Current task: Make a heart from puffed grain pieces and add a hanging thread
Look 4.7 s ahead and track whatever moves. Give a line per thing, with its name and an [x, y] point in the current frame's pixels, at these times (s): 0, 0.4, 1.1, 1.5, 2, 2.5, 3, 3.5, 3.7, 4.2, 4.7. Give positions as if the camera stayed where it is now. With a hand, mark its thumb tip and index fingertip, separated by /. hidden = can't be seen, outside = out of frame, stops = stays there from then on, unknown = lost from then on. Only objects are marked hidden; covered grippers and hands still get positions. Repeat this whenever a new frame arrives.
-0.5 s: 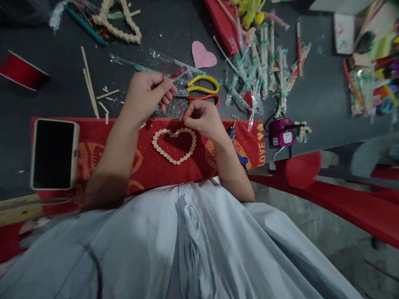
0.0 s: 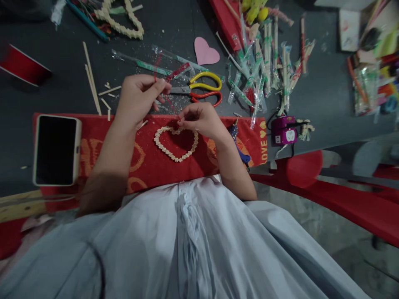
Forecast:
blue hot glue gun: [236, 141] [236, 141] [236, 141] [236, 141] [236, 141] [236, 141] [232, 145] [276, 145] [256, 148] [237, 151] [215, 151]
thin red thread: [163, 87] [169, 112] [173, 126] [173, 127] [172, 128] hidden hidden hidden hidden hidden hidden
left hand: [170, 77]/[168, 89] [168, 109]/[167, 110] [170, 126]/[173, 125] [169, 128]/[172, 127] [168, 128]/[172, 128] [166, 128]/[171, 128] [168, 127]/[171, 127] [167, 127]/[171, 126] [168, 127]/[171, 127] stops
right hand: [176, 124]/[179, 121] [175, 129]/[178, 124] [175, 131]/[177, 128] [175, 132]/[175, 130] [179, 133]/[176, 130] [233, 150]/[239, 143] [234, 154]/[236, 143] [257, 152]/[255, 156] [246, 153]/[240, 159] [231, 158]/[225, 162] [212, 157]/[211, 168]

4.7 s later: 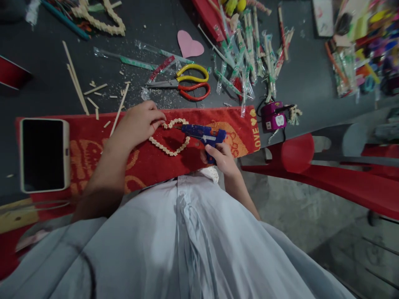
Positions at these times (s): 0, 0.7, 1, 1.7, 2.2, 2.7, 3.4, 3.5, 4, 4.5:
blue hot glue gun: [206, 135] [194, 130] [193, 129] stops
right hand: [204, 145]/[206, 158] [193, 140]/[196, 155] stops

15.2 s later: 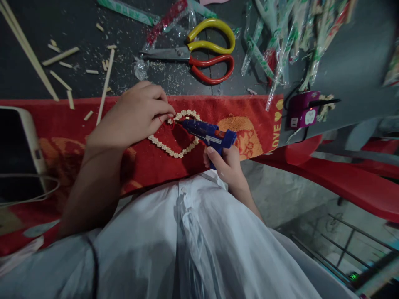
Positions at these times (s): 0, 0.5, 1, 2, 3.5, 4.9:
thin red thread: [168, 119] [168, 119] [169, 119] [169, 119] [157, 83] [155, 83]
left hand: [172, 111]/[175, 118] [174, 111]/[176, 118] [172, 111]/[176, 119] [171, 111]/[175, 116] [129, 70]/[125, 8] [128, 73]/[141, 32]

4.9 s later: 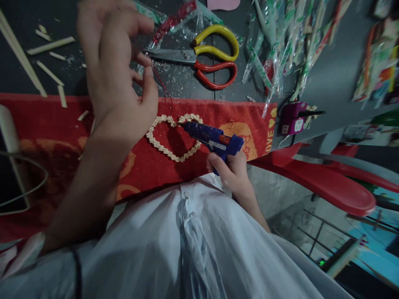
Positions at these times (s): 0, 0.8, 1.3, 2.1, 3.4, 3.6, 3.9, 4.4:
blue hot glue gun: [215, 140] [216, 140] [219, 142] [247, 151] [259, 132] [272, 135] [285, 138] [286, 141]
thin red thread: [162, 85] [162, 84] [163, 85] [164, 83] [170, 138] hidden hidden hidden
left hand: [133, 72]/[153, 30] [137, 72]/[158, 34] [136, 70]/[155, 36] [140, 73]/[154, 57] [166, 148]/[164, 139] [178, 148]/[173, 139] [192, 152]/[185, 143] [196, 158]/[186, 149]
right hand: [205, 153]/[212, 169] [206, 152]/[212, 169] [208, 154]/[213, 169] [226, 157]/[228, 165] [250, 134]/[253, 127] [256, 135]/[248, 137] [249, 137]/[243, 146] [237, 135]/[234, 145]

